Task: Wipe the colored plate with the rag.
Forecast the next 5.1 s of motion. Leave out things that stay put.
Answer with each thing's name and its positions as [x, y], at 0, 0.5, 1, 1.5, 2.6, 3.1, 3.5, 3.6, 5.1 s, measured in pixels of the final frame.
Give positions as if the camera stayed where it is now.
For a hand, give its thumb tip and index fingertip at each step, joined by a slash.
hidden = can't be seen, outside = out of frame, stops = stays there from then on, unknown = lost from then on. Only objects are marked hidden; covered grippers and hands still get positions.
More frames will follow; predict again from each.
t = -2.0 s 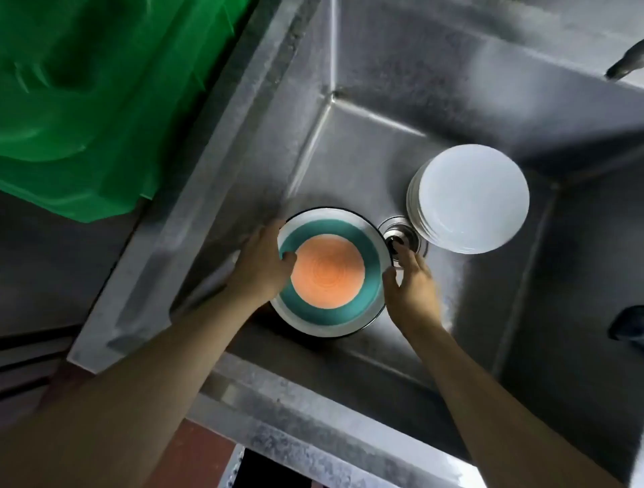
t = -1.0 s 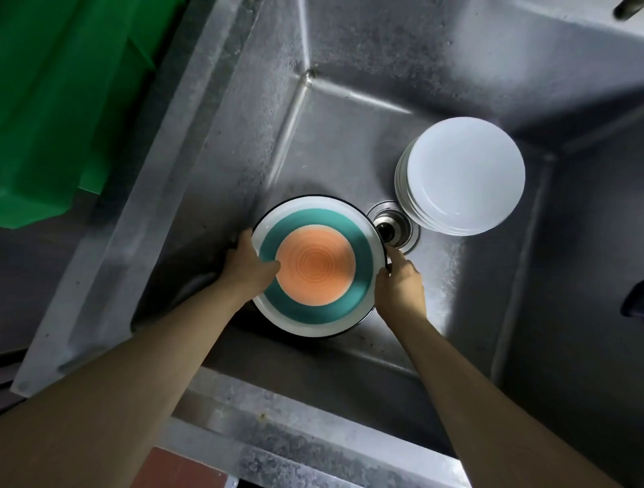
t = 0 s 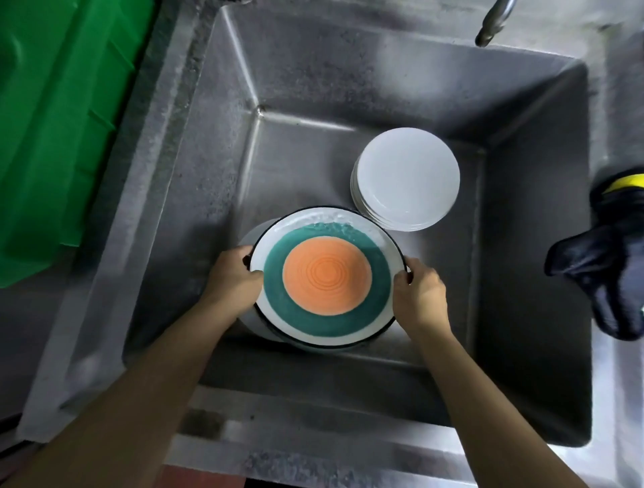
teal and orange plate: [327, 277] [335, 272] [333, 249] [343, 239] [419, 224] [449, 216] [462, 216] [465, 216] [531, 226]
yellow and black rag: [606, 257] [606, 257] [606, 257] [606, 257] [556, 222] [535, 232] [539, 229] [539, 237] [431, 179]
left hand: [253, 274]/[265, 255] [277, 247]/[272, 219] [305, 232]/[297, 204] [318, 220]/[310, 161] [376, 178]/[377, 125] [409, 169]/[415, 109] [425, 169]/[424, 111] [429, 171]/[428, 112] [403, 190]/[445, 16]
right hand: [407, 273]/[396, 277] [414, 287]/[403, 293] [401, 296]/[403, 309] [379, 308]/[372, 312] [619, 229]/outside outside [611, 255]/[623, 251] [609, 261]/[607, 262] outside

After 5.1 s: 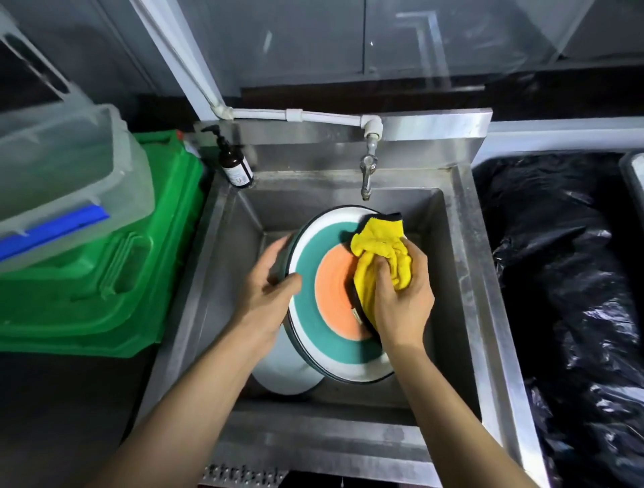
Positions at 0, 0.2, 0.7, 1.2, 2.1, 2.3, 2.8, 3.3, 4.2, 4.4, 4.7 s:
teal and orange plate: [342, 294] [345, 300] [322, 274] [304, 243] [293, 223] [281, 220] [293, 241] [307, 259] [298, 241] [290, 234] [291, 249]
yellow and black rag: [379, 262] [342, 265] [298, 256] [291, 243] [278, 258] [272, 285] [328, 271] [320, 207] [278, 223] [262, 246] [308, 205]
left hand: [295, 288]/[297, 239] [298, 291]/[301, 239] [278, 275]/[277, 212] [270, 255]/[282, 182] [246, 231]/[243, 167] [237, 221]/[239, 156] [254, 238]/[269, 173] [264, 250]/[272, 184] [267, 209]/[251, 167] [253, 204]/[239, 166] [255, 211]/[246, 169]
right hand: [378, 260]/[397, 238] [337, 258]/[351, 229] [306, 252]/[311, 220] [295, 244]/[308, 205] [285, 268]/[285, 233] [287, 297]/[269, 276] [337, 284]/[331, 272] [332, 221]/[324, 179] [289, 242]/[272, 195] [274, 273]/[256, 222] [318, 229]/[313, 186]

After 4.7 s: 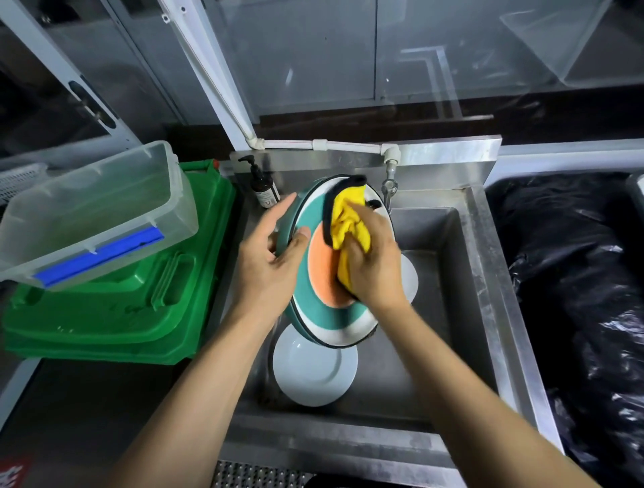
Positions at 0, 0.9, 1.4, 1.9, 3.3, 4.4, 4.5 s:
teal and orange plate: [333, 263] [330, 241] [328, 242] [322, 259] [327, 283] [330, 269] [324, 276]
yellow and black rag: [349, 226] [315, 270] [318, 283] [362, 313] [367, 215] [405, 212] [384, 210]
left hand: [304, 231]/[297, 197] [295, 212]/[288, 186] [297, 208]/[289, 185] [298, 217]/[292, 194] [313, 216]/[302, 224] [294, 212]/[289, 219] [308, 206]/[301, 209]
right hand: [353, 246]/[347, 209] [315, 288]/[303, 250] [320, 304]/[309, 269] [357, 319]/[346, 307] [359, 223]/[357, 186] [387, 218]/[394, 185] [372, 222]/[376, 178]

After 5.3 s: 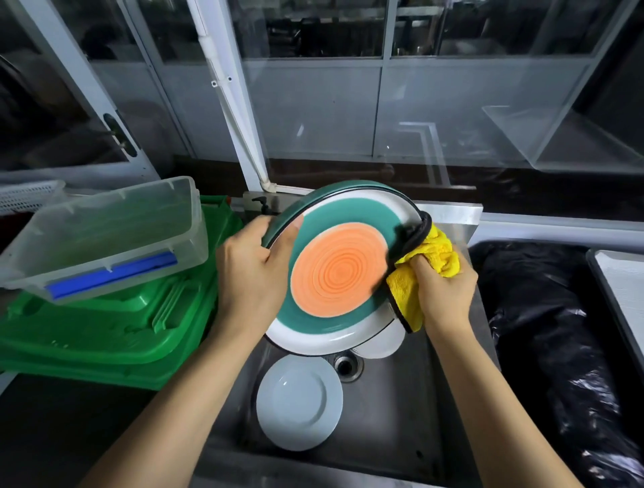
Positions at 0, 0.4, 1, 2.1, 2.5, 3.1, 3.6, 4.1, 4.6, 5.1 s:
teal and orange plate: [339, 269] [339, 290] [330, 304] [333, 231] [340, 261] [324, 284] [332, 274] [335, 283] [337, 301] [334, 287]
yellow and black rag: [420, 266] [421, 261] [374, 250] [404, 272] [413, 268] [353, 290] [370, 305] [397, 257] [319, 250] [323, 243]
left hand: [295, 217]/[292, 243] [305, 242]/[297, 233] [328, 242]/[310, 251] [251, 210]/[265, 229] [276, 235]/[279, 253] [313, 262]/[307, 268] [311, 265]/[308, 260] [303, 282]/[300, 256] [316, 307]/[319, 279] [313, 291]/[314, 258]
right hand: [415, 259]/[419, 247] [404, 259]/[411, 239] [368, 260]/[373, 224] [396, 265]/[403, 263] [409, 262]/[422, 250] [361, 288]/[363, 273] [360, 322]/[358, 291] [401, 251]/[410, 230] [322, 258]/[310, 227] [329, 269]/[323, 238]

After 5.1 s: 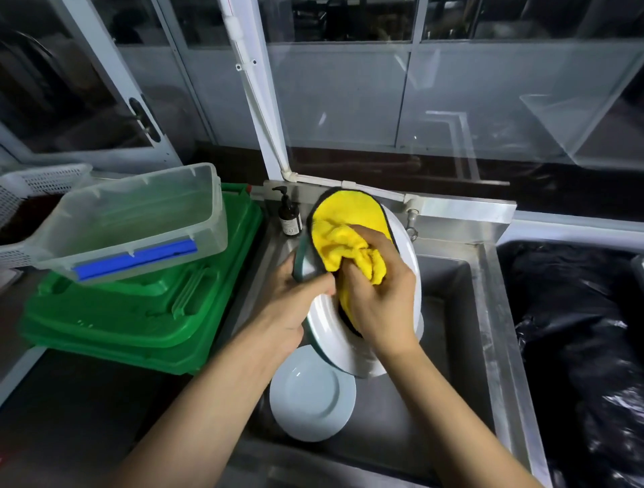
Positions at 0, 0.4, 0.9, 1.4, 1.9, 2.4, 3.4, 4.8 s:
teal and orange plate: [357, 287] [344, 262] [348, 273] [370, 318] [364, 298] [370, 312] [377, 301] [401, 300]
yellow and black rag: [347, 239] [350, 296] [423, 319] [400, 222] [373, 272] [403, 257] [430, 236] [481, 375]
left hand: [335, 290]/[337, 255] [323, 262]/[314, 236] [317, 291]/[321, 253] [343, 326]/[351, 283] [331, 305]/[336, 268] [347, 320]/[353, 278] [347, 322]/[348, 277] [377, 307]/[377, 279]
right hand: [353, 268]/[347, 234] [331, 327]/[334, 294] [423, 309]/[421, 290] [383, 244]/[385, 213] [355, 324]/[354, 288] [382, 256]/[384, 219] [415, 230]/[411, 193] [467, 376]/[478, 355]

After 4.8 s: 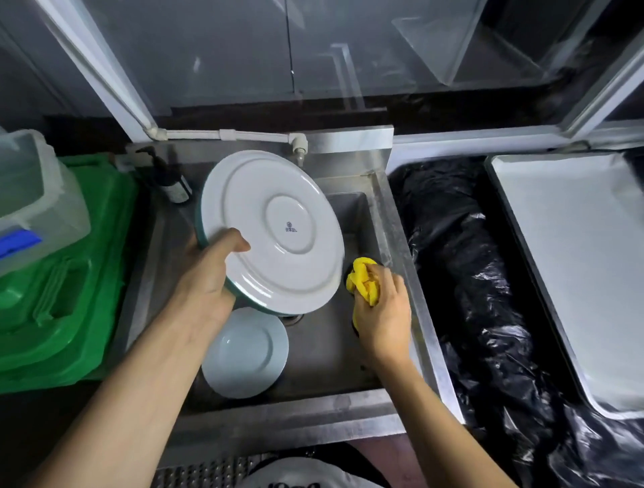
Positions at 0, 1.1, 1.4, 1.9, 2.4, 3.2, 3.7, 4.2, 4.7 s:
teal and orange plate: [272, 233] [310, 242] [305, 248] [317, 252] [320, 266] [381, 291] [502, 305] [632, 332] outside
yellow and black rag: [362, 285] [430, 320] stops
left hand: [248, 246]/[242, 218] [284, 238]/[281, 225] [265, 213]/[269, 213] [247, 258]/[240, 246] [257, 265]/[249, 258] [312, 273]/[323, 272] [433, 283]/[432, 284] [555, 306]/[564, 307] [621, 303]/[592, 307]
right hand: [359, 290]/[365, 269] [364, 292]/[366, 259] [359, 275]/[358, 250] [378, 239]/[370, 253] [405, 237]/[393, 256] [487, 290]/[472, 279] [616, 315]/[596, 302] outside outside

